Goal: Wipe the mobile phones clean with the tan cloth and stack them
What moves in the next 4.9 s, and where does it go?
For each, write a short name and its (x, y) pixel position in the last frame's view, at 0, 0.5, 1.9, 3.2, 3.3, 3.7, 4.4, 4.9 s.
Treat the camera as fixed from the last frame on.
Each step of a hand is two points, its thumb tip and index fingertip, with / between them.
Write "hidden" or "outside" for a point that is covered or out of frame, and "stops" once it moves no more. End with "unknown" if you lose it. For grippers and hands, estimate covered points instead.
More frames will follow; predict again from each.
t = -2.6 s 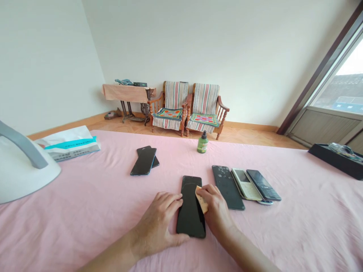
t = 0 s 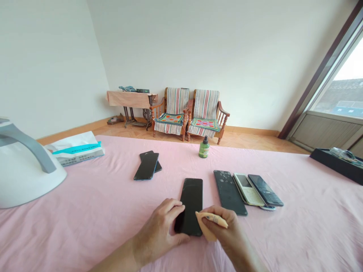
champagne gold smartphone: (191, 206) (184, 195) (181, 198) (180, 191) (180, 191) (180, 193) (181, 200) (181, 202)
tan cloth: (209, 224) (195, 216) (195, 182) (195, 166) (192, 166) (197, 174) (195, 180) (190, 184)
left hand: (186, 238)/(188, 210) (176, 218)/(181, 221) (173, 213)/(179, 197) (172, 200)/(171, 186) (173, 201)/(171, 186) (172, 202)/(171, 188) (179, 206)/(173, 190) (179, 208)/(173, 190)
right hand: (200, 215)/(198, 220) (185, 215)/(179, 214) (195, 181)/(186, 180) (192, 167)/(188, 167) (189, 166)/(188, 166) (194, 174)/(193, 175) (193, 180)/(188, 183) (189, 183)/(182, 186)

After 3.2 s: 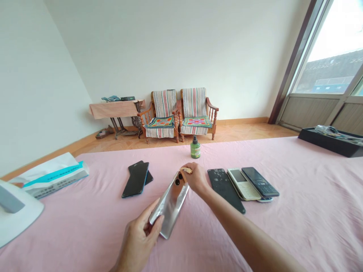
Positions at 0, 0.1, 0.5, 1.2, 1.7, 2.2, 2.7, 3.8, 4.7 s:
champagne gold smartphone: (172, 202) (171, 203) (172, 205) (175, 212) (174, 214) (175, 217) (183, 220) (185, 221) (180, 217)
tan cloth: (187, 171) (184, 171) (191, 179) (188, 186) (183, 192) (185, 207) (200, 230) (196, 256) (174, 245)
left hand: (163, 216)/(162, 199) (164, 216)/(162, 199) (164, 218)/(162, 201) (171, 222)/(166, 202) (171, 223)/(166, 202) (173, 230)/(169, 209) (179, 243)/(174, 205) (172, 234)/(182, 226) (165, 236)/(176, 223)
right hand: (184, 172)/(180, 173) (181, 171)/(179, 172) (187, 179)/(187, 180) (186, 186)/(181, 191) (182, 191)/(174, 196) (182, 200)/(177, 207) (191, 227)/(189, 237) (198, 266)/outside outside

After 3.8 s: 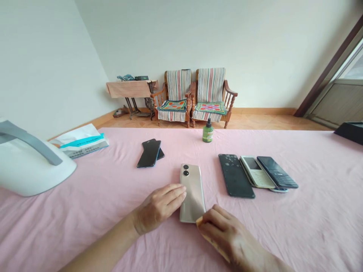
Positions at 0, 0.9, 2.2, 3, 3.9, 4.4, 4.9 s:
champagne gold smartphone: (192, 193) (188, 189) (195, 186) (193, 190) (194, 190) (193, 190) (191, 186)
tan cloth: (200, 222) (182, 210) (212, 221) hidden (222, 227) (221, 227) (220, 224)
left hand: (179, 202)/(189, 197) (174, 202)/(184, 193) (179, 199)/(189, 190) (177, 202)/(187, 192) (178, 202)/(188, 193) (177, 201)/(189, 192) (177, 196)/(187, 189)
right hand: (201, 230)/(195, 237) (190, 237)/(180, 235) (209, 217)/(200, 206) unknown

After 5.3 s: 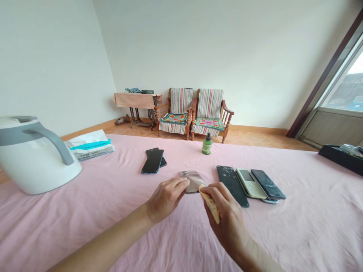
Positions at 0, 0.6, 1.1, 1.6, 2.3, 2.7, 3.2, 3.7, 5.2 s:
champagne gold smartphone: (193, 182) (195, 184) (194, 185) (195, 187) (194, 189) (193, 191) (191, 191) stops
tan cloth: (210, 205) (198, 213) (208, 212) (216, 204) (202, 221) (206, 198) (205, 184) (205, 185) (202, 190)
left hand: (184, 189)/(192, 185) (186, 194)/(191, 186) (183, 192)/(190, 187) (183, 195)/(190, 187) (186, 213)/(190, 211) (184, 211)/(188, 212) (182, 205)/(185, 211) stops
right hand: (207, 200)/(200, 194) (199, 207)/(191, 200) (205, 205)/(197, 200) (211, 197)/(205, 190) (198, 215)/(188, 205) (202, 196)/(192, 190) (202, 180)/(194, 175) (201, 181)/(194, 177) (197, 179)/(195, 184)

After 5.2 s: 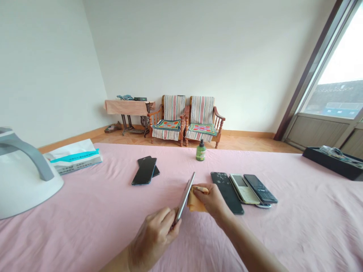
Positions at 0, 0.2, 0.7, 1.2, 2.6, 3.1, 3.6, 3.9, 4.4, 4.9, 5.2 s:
champagne gold smartphone: (185, 199) (189, 205) (191, 215) (194, 217) stops
tan cloth: (197, 199) (205, 208) (201, 210) (198, 197) (195, 198) (197, 202) (193, 197) (198, 209) (196, 196) (194, 191) (194, 207)
left hand: (177, 219)/(177, 227) (180, 227)/(186, 219) (190, 237)/(192, 238) (200, 247)/(197, 242) (184, 248)/(192, 235) (184, 247)/(193, 236) stops
right hand: (192, 188)/(190, 194) (199, 196)/(195, 199) (199, 204)/(193, 209) (196, 194)/(190, 200) (193, 196)/(188, 200) (194, 196)/(187, 200) (193, 195)/(187, 200) (198, 205)/(191, 211) (195, 193)/(189, 196) (194, 190)/(186, 191) (192, 204)/(184, 204)

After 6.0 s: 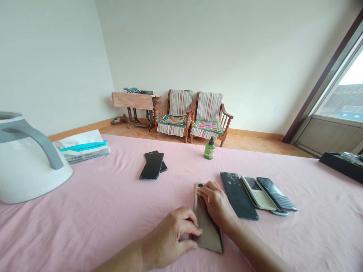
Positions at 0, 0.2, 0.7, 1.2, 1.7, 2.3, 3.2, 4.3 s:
tan cloth: (203, 194) (200, 184) (199, 194) (202, 212) (204, 238) (208, 207) (212, 191) (201, 193)
left hand: (196, 249)/(206, 240) (197, 249)/(206, 240) (196, 249)/(204, 239) (193, 249)/(194, 228) (196, 249)/(200, 212) (198, 251)/(205, 224) (201, 251)/(203, 226) (198, 253)/(201, 227)
right hand: (203, 191)/(197, 198) (202, 182)/(197, 190) (201, 192)/(195, 198) (203, 209)/(196, 217) (205, 232)/(198, 243) (214, 207)/(208, 213) (219, 193)/(212, 195) (205, 194)/(199, 199)

